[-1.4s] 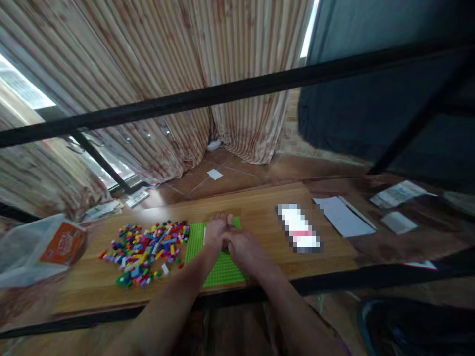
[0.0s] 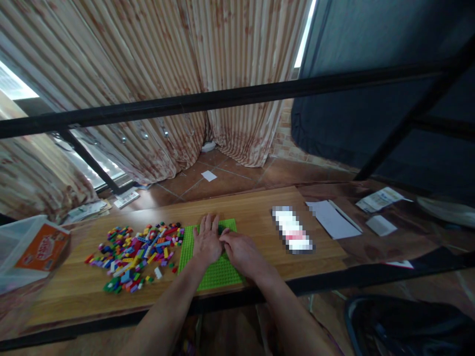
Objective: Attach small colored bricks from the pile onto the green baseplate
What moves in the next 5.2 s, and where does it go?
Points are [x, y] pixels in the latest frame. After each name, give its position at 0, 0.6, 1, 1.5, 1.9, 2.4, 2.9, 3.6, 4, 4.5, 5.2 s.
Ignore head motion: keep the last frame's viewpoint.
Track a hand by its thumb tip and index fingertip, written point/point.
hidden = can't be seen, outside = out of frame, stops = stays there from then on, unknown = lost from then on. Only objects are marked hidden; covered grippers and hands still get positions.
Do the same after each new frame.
left hand: [224, 230]/[218, 218] [219, 236]/[219, 218] [222, 231]/[217, 216] [189, 224]/[188, 213] [158, 240]/[167, 241] [167, 239]/[174, 235] [166, 238]/[169, 235] [201, 233]/[207, 232] [202, 233]/[209, 231] [201, 230]/[206, 228] [196, 231]/[202, 226]
right hand: [224, 243]/[219, 246] [223, 241]/[217, 244] [226, 242]/[216, 241] [224, 242]/[218, 231] [215, 255]/[212, 232] [219, 253]/[214, 233] [215, 251]/[215, 230] [214, 231]/[211, 226] [212, 229]/[210, 231] stops

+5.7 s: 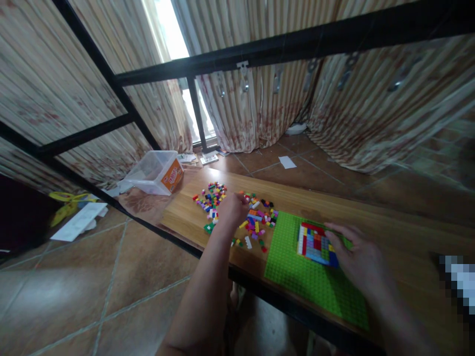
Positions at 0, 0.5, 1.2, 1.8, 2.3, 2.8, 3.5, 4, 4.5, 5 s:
lime green brick: hidden hidden hidden hidden hidden hidden hidden hidden [288, 212] [316, 226]
right hand: [329, 233]/[323, 227] [329, 234]/[323, 231] [328, 232]/[321, 225] [318, 229]/[314, 228] [322, 228]/[319, 226] [318, 227]/[316, 227] [318, 229]/[317, 228] [330, 230]/[328, 228] [321, 224]/[316, 220] [316, 230]/[314, 224]

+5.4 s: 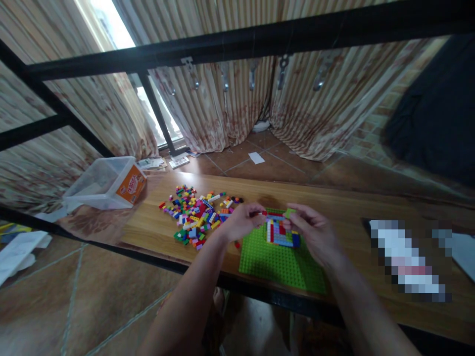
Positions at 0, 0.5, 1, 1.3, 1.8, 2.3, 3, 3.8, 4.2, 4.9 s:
light blue brick: hidden hidden hidden hidden hidden hidden hidden hidden [263, 205] [296, 217]
left hand: [266, 218]/[267, 220] [224, 206]/[226, 204] [214, 208]/[221, 201] [228, 203]/[235, 198] [252, 213]/[258, 209] [235, 205]/[241, 206] [217, 219]/[224, 218] [218, 215]/[223, 215] [257, 212]/[259, 214] [295, 220]/[292, 222]
right hand: [290, 214]/[288, 206] [293, 219]/[294, 217] [296, 221]/[290, 217] [292, 220]/[286, 216] [289, 219]/[284, 217] [288, 220]/[283, 217] [290, 213]/[287, 212] [292, 214]/[289, 213] [287, 216]/[287, 204] [294, 229]/[295, 208]

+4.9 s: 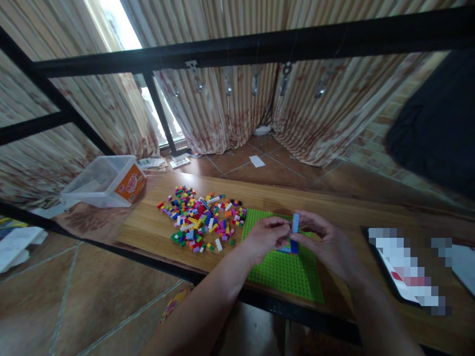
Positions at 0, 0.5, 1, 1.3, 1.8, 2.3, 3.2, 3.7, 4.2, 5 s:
light blue brick: [295, 222] [296, 228] [295, 229] [295, 229] [295, 227] [295, 226] [287, 235] [294, 234] stops
left hand: [294, 226]/[291, 227] [263, 217]/[266, 216] [265, 220]/[268, 220] [258, 218]/[263, 219] [255, 215]/[259, 218] [251, 213]/[255, 215] [221, 217]/[226, 218] [227, 214]/[230, 214] [281, 231]/[280, 227] [288, 230]/[286, 234]
right hand: [293, 234]/[295, 213] [293, 238]/[290, 220] [293, 239]/[289, 223] [293, 240]/[288, 223] [296, 235]/[290, 223] [293, 235]/[289, 224] [270, 244]/[270, 219] [275, 242]/[281, 207] [302, 222]/[302, 209] [292, 222]/[290, 219]

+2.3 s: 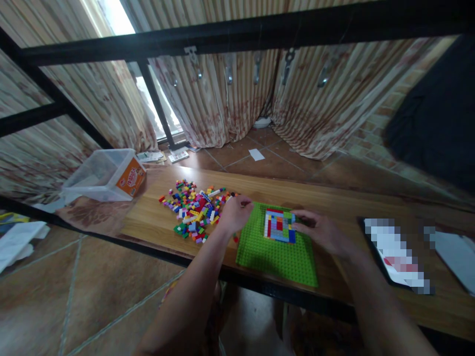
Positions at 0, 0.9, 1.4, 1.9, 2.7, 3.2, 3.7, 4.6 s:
light blue brick: [293, 218] [286, 226] [293, 225] stops
left hand: [251, 206]/[255, 207] [221, 209]/[226, 211] [228, 206]/[230, 206] [280, 222]/[279, 219] [287, 221]/[284, 225] [286, 224]/[285, 228] [275, 217]/[274, 217] [234, 201]/[235, 203]
right hand: [292, 226]/[288, 216] [269, 235]/[270, 211] [275, 233]/[280, 199] [300, 213]/[300, 202] [291, 214]/[289, 211] [290, 215]/[285, 215] [291, 217]/[289, 216] unknown

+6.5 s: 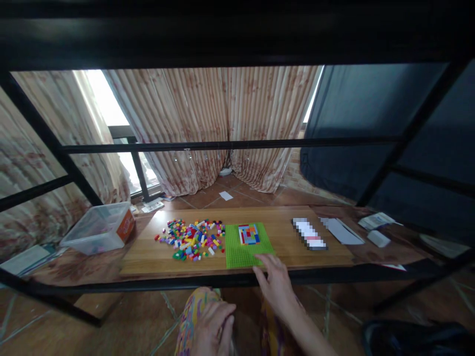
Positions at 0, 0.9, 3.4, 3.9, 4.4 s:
long light blue brick: hidden hidden hidden [195, 221] [249, 216]
left hand: [230, 318]/[238, 311] outside unknown
right hand: [259, 268]/[253, 257] [241, 319]/[234, 316] [204, 222]/[203, 223] [193, 220]/[194, 224] [246, 215]/[248, 213]

